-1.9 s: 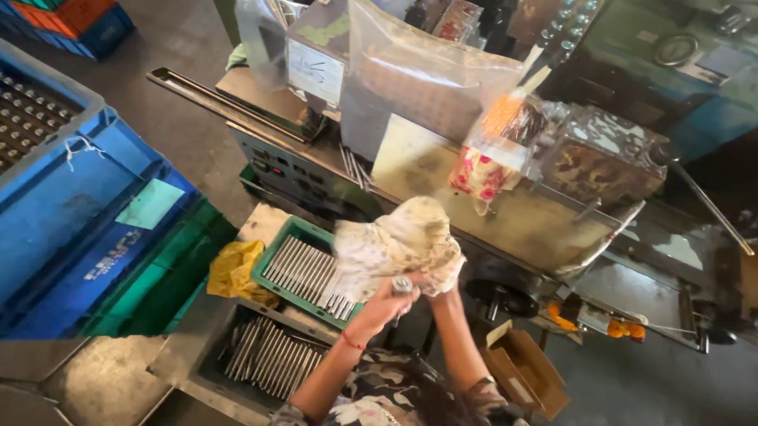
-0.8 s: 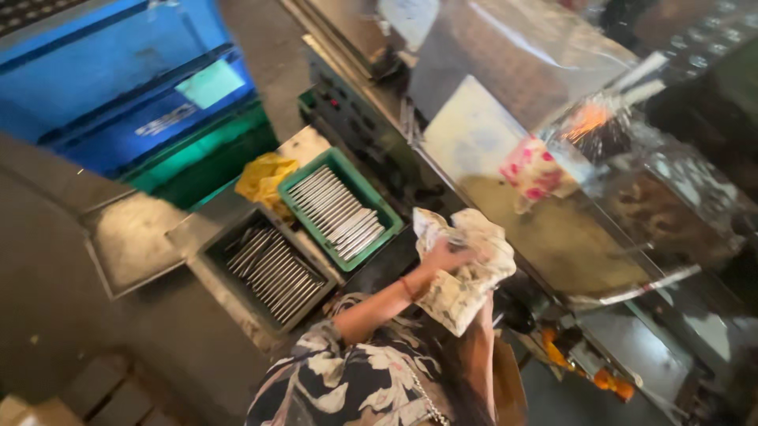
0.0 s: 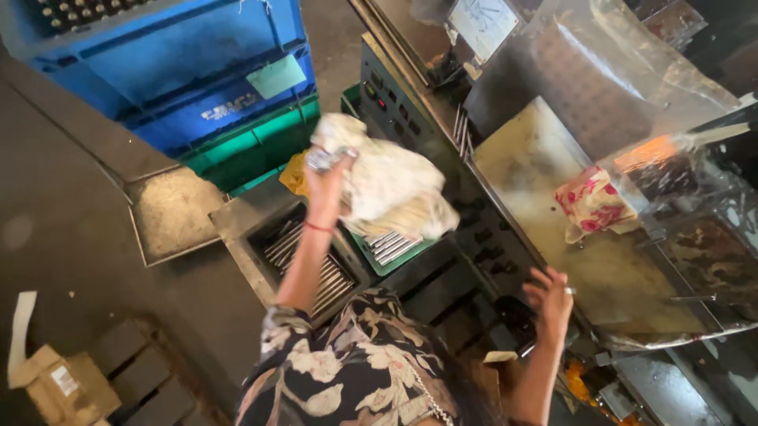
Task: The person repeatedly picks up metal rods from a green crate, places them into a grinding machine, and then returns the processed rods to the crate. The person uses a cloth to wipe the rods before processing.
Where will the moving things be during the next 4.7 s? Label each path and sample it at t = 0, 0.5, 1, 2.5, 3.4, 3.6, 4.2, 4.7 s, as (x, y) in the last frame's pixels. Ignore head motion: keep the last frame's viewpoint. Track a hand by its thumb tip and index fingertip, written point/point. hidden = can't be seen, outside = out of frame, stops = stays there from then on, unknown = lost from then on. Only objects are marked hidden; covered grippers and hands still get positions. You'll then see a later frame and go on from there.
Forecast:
stained patterned cloth: (385, 183) (291, 148) (325, 175) stops
steel rod: (320, 161) (314, 139) (356, 182) (444, 245) (385, 210) (381, 212) hidden hidden
metal ring clamp with screw: (329, 159) (321, 140) (359, 183) (453, 249) (503, 323) (507, 322) (500, 309) (490, 301)
left hand: (354, 157)/(341, 152) (332, 151)/(330, 131) (374, 176)/(364, 178) (467, 241)/(454, 256) (391, 217)/(399, 202) (387, 210)/(396, 198) (326, 272)/(326, 260) (338, 286)/(341, 271)
right hand: (561, 273)/(544, 265) (498, 295)/(499, 296) (448, 258)/(440, 262) (467, 258)/(467, 254) (513, 333)/(511, 331) (518, 338)/(516, 336) (513, 326)/(511, 323) (505, 317)/(505, 313)

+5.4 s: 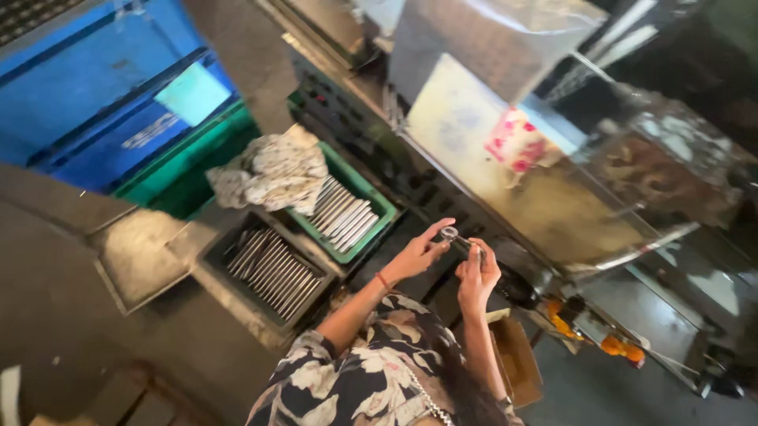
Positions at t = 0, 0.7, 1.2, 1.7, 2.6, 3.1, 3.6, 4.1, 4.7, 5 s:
steel rod: (436, 244) (507, 281) (500, 275) (463, 234) (538, 203) (569, 106) (563, 101) (574, 79) stops
steel rod: (592, 67) (592, 67) (592, 67) (592, 67) (592, 67) (592, 67) (573, 83) (571, 73) stops
metal ring clamp with screw: (452, 235) (515, 268) (505, 255) (468, 232) (550, 195) (569, 78) (561, 65) (559, 57) stops
metal ring clamp with screw: hidden (571, 49) (571, 49) (571, 49) (571, 49) (571, 49) (567, 52) (556, 54) stops
long steel tailstock lever: (737, 195) (737, 195) (737, 195) (737, 195) (737, 195) outside outside stops
left hand: (443, 243)/(447, 223) (523, 281)/(524, 264) (524, 270)/(516, 261) (481, 248)/(475, 242) (564, 199)/(560, 201) (595, 75)/(581, 66) (586, 68)/(574, 63) (582, 66)/(565, 52) (580, 63)/(561, 52) (580, 60)/(561, 53)
right hand: (474, 248)/(470, 242) (535, 271)/(521, 286) (514, 280)/(527, 278) (477, 266)/(475, 262) (548, 227)/(536, 244) outside outside outside outside outside

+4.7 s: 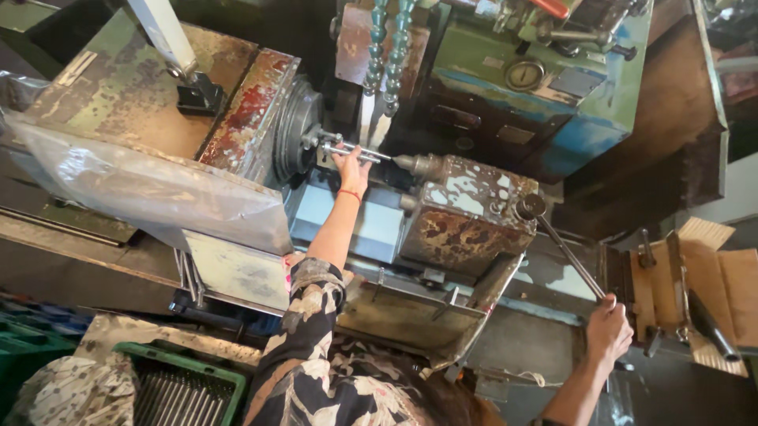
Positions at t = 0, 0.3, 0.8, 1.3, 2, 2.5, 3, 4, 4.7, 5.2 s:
steel rod: (355, 155) (355, 155) (352, 155) (351, 157) (369, 175) (263, 299) (189, 368) outside outside (198, 401)
metal ring clamp with screw: (328, 147) (327, 148) (324, 149) (323, 150) (340, 141) (264, 294) (190, 366) outside outside (144, 389)
left hand: (360, 140)/(340, 134) (358, 139)/(340, 135) (355, 138)/(339, 135) (350, 136)/(335, 133) (365, 145)/(361, 156) (288, 291)/(279, 305) (215, 342)/(211, 365) (177, 394)/(174, 418) (167, 393)/(171, 416) (211, 378)/(212, 378)
right hand: (610, 289)/(609, 305) (603, 296)/(609, 305) (595, 296)/(606, 306) (597, 302)/(606, 307) (514, 385)/(504, 397) (494, 374)/(483, 372) (254, 340)/(251, 353) (200, 387)/(192, 396) (186, 392)/(183, 392) (198, 368)/(198, 364)

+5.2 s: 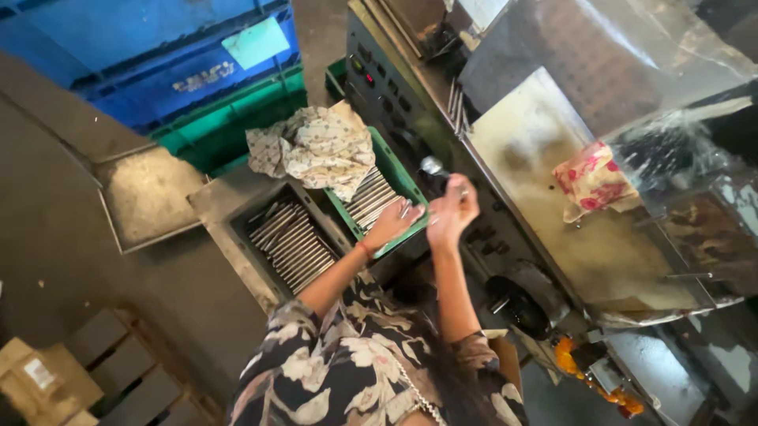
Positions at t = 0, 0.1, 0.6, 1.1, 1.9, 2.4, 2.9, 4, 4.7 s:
steel rod: hidden hidden hidden hidden hidden (476, 301) (511, 361) outside (491, 418)
metal ring clamp with screw: (432, 167) (454, 168) (488, 269) (475, 262) (455, 262) (499, 287) (510, 354) outside (541, 408)
left hand: (417, 203)/(411, 205) (406, 208)/(400, 203) (341, 180)/(342, 169) (325, 235)/(323, 233) (390, 233)/(393, 231) (496, 297)/(504, 283) (525, 381)/(524, 365) outside (552, 425)/(543, 418)
right hand: (453, 184)/(451, 182) (475, 188)/(473, 185) (501, 285)/(503, 282) (489, 279)/(491, 276) (469, 280)/(470, 275) (513, 317)/(512, 309) (532, 377)/(512, 382) outside outside

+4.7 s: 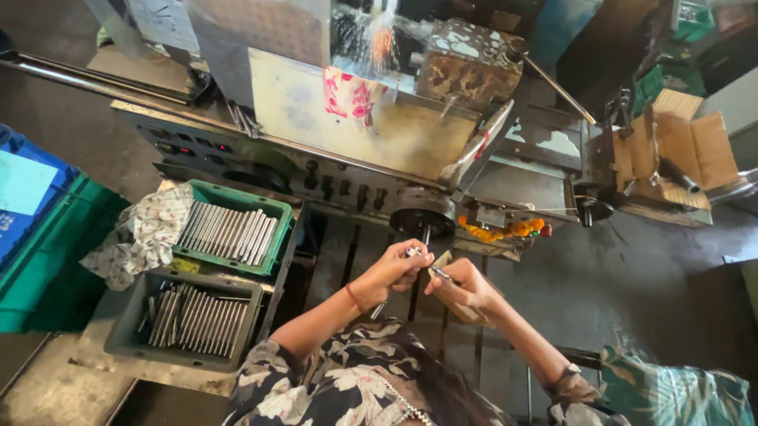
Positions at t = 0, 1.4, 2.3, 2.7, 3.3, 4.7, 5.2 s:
steel rod: hidden hidden (383, 24) (383, 24) (400, 24) (378, 21) (349, 59)
steel rod: (391, 290) (280, 225) (392, 50) (389, 48) (395, 22) (387, 20) (387, 20)
metal ring clamp with screw: hidden hidden (362, 14) (362, 14) (387, 2) outside (350, 47)
metal ring clamp with screw: (415, 253) (268, 203) (373, 24) (378, 24) outside hidden outside
left hand: (429, 258)/(422, 259) (266, 192)/(263, 205) (389, 14)/(379, 18) (388, 17)/(378, 16) (401, 9)/(390, 6) outside (365, 60)/(364, 67)
right hand: (436, 282)/(433, 294) (366, 186)/(380, 198) (588, 99)/(591, 118) (589, 110)/(585, 132) (600, 101)/(596, 118) (584, 166)/(567, 173) (501, 172)/(501, 181)

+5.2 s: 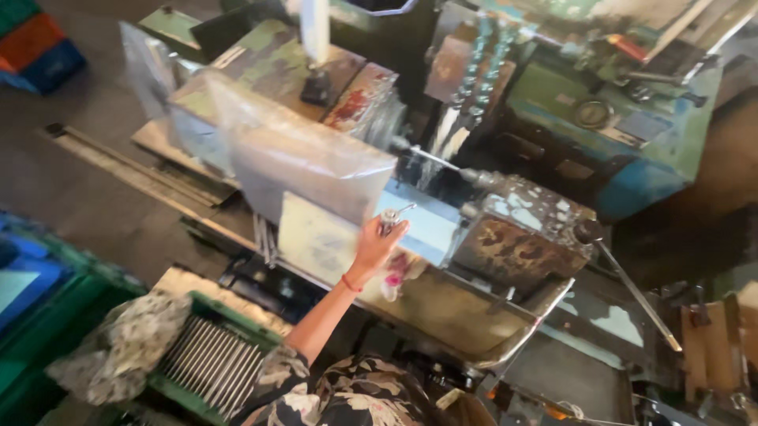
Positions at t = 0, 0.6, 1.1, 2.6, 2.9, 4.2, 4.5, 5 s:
steel rod: (387, 222) (244, 339) (290, 359) (343, 371) (332, 380) (225, 372) (232, 374) hidden
metal ring clamp with screw: (391, 217) (245, 336) (295, 364) (344, 375) (333, 385) (262, 367) (294, 410) (272, 415)
left hand: (406, 225)/(402, 231) (261, 328)/(261, 343) (290, 337)/(295, 320) (362, 366)/(352, 367) (355, 362)/(347, 383) (233, 375)/(225, 348) (231, 376)/(232, 368) outside/(191, 422)
right hand: (545, 365)/(543, 372) (496, 270)/(507, 285) (336, 365)/(338, 366) (499, 293)/(509, 290) (384, 371)/(375, 383) (309, 373)/(311, 364) (331, 419)/(337, 412) (313, 420)/(316, 413)

